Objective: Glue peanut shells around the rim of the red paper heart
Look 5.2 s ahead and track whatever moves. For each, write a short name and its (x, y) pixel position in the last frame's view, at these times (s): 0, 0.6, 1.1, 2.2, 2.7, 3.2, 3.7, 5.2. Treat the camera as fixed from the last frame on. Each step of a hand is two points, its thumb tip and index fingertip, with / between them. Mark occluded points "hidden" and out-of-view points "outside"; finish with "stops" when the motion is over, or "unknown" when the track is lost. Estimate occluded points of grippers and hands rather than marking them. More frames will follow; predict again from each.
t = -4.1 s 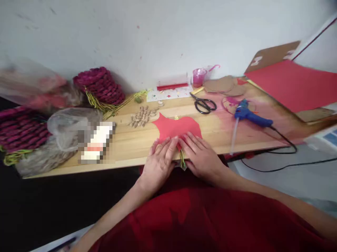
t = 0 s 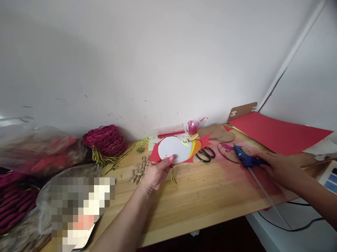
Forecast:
blue hot glue gun: (249, 160) (250, 160) (250, 160) (250, 160) (250, 160) (250, 160) (262, 153) (225, 151)
left hand: (174, 156)/(167, 141) (172, 153)/(166, 142) (176, 154)/(172, 143) (172, 151)/(167, 144) (174, 152)/(167, 145) (172, 152)/(168, 145) (174, 152)/(169, 149) (172, 152)/(169, 146)
right hand: (261, 162)/(251, 158) (198, 139)/(202, 128) (186, 136)/(187, 139) outside/(235, 238) unknown

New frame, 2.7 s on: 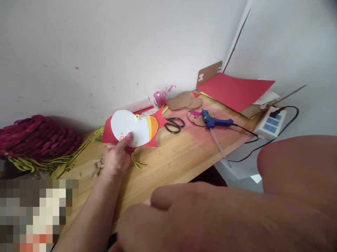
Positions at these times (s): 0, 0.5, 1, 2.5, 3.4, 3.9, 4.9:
blue hot glue gun: (213, 121) (213, 120) (223, 111) (192, 118) (194, 122) (225, 101) (223, 117)
left hand: (134, 132)/(127, 125) (133, 132)/(128, 125) (134, 131)/(130, 129) (134, 132)/(130, 126) (135, 133)/(132, 131) stops

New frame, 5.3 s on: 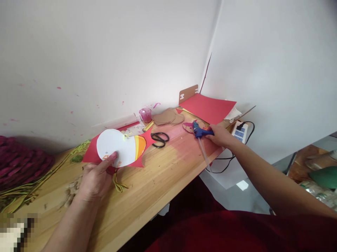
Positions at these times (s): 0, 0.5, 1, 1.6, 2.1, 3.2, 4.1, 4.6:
paper heart with red backing and yellow cord: (120, 148) (121, 148) (112, 144) (105, 142) (84, 142) (96, 145) (83, 144) (91, 144)
blue hot glue gun: (201, 132) (198, 134) (192, 135) stops
black scissors: (159, 139) (159, 139) (159, 139) (159, 139) (152, 137) (113, 118) (109, 126) (117, 119)
left hand: (119, 152)/(114, 145) (118, 153)/(113, 145) (106, 150)/(98, 138) (100, 147)/(95, 138) (82, 145)/(81, 142) (92, 148)/(86, 139) (89, 145)/(80, 140) (96, 146)/(88, 140)
right hand: (205, 134)/(206, 131) (207, 136)/(204, 134) (156, 151)/(155, 147) (113, 147)/(124, 151) (154, 138)/(158, 139) (105, 132)/(110, 125) (100, 137)/(107, 131) (103, 128)/(110, 126)

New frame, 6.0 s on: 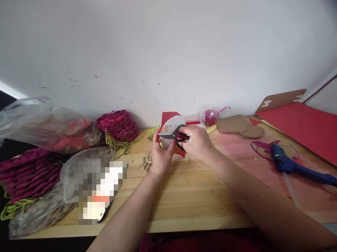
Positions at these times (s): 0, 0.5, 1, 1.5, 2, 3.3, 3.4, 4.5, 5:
paper heart with red backing and yellow cord: (171, 131) (170, 132) (169, 131) (162, 132) (163, 132) (165, 134) stops
black scissors: (175, 137) (174, 140) (169, 148) (197, 130) (192, 153) (193, 157) stops
left hand: (177, 141)/(163, 128) (172, 141)/(164, 128) (172, 141)/(165, 129) (164, 131)/(156, 126) (162, 131)/(156, 124) (163, 132)/(159, 126) stops
right hand: (178, 138)/(178, 140) (176, 141)/(174, 141) (173, 142)/(172, 146) (182, 136)/(189, 141) (186, 150)/(189, 162) (181, 157)/(188, 168) (181, 156)/(188, 168) (181, 158)/(190, 167) (180, 158)/(188, 166)

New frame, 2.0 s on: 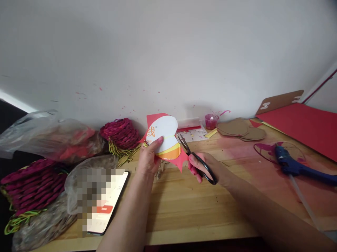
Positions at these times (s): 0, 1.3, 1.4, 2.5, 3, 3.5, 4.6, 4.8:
paper heart with red backing and yellow cord: (164, 138) (166, 140) (166, 140) (167, 140) (167, 140) (166, 140) (183, 158) (187, 167)
black scissors: (194, 157) (195, 162) (195, 161) (194, 162) (195, 163) (193, 161) (236, 192) (243, 198)
left hand: (163, 137)/(157, 130) (164, 138)/(160, 132) (165, 138)/(160, 132) (167, 139)/(160, 132) (167, 139)/(161, 133) (165, 139)/(163, 134) (181, 157)/(185, 150) (184, 167)/(191, 153)
right hand: (187, 155)/(192, 167) (183, 162)/(190, 173) (183, 161)/(190, 173) (183, 164)/(193, 172) (182, 164)/(191, 171) (183, 165)/(195, 170) (226, 206)/(247, 203) (233, 214)/(259, 208)

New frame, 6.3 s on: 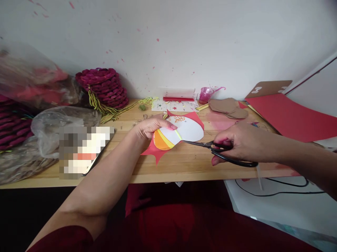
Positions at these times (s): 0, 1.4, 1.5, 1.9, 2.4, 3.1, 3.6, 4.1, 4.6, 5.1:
paper heart with red backing and yellow cord: (177, 133) (171, 110) (171, 109) (173, 111) (175, 110) (180, 109) (172, 111) (173, 112) (173, 112) (165, 107)
black scissors: (216, 150) (195, 110) (194, 109) (193, 114) (201, 109) (211, 105) (195, 112) (193, 115) stops
left hand: (175, 130)/(183, 121) (171, 107)/(170, 102) (171, 107)/(170, 102) (173, 109)/(171, 103) (175, 110)/(170, 103) (180, 110)/(173, 101) (173, 110)/(165, 102) (177, 113)/(166, 103) (176, 112)/(166, 104) (167, 106)/(162, 99)
right hand: (209, 157)/(232, 155) (182, 110)/(184, 115) (182, 108)/(184, 115) (181, 114)/(186, 121) (191, 107)/(190, 112) (200, 100)/(200, 108) (191, 106)/(186, 119) (187, 109)/(183, 123) (183, 112)/(184, 124) (184, 114)/(188, 124)

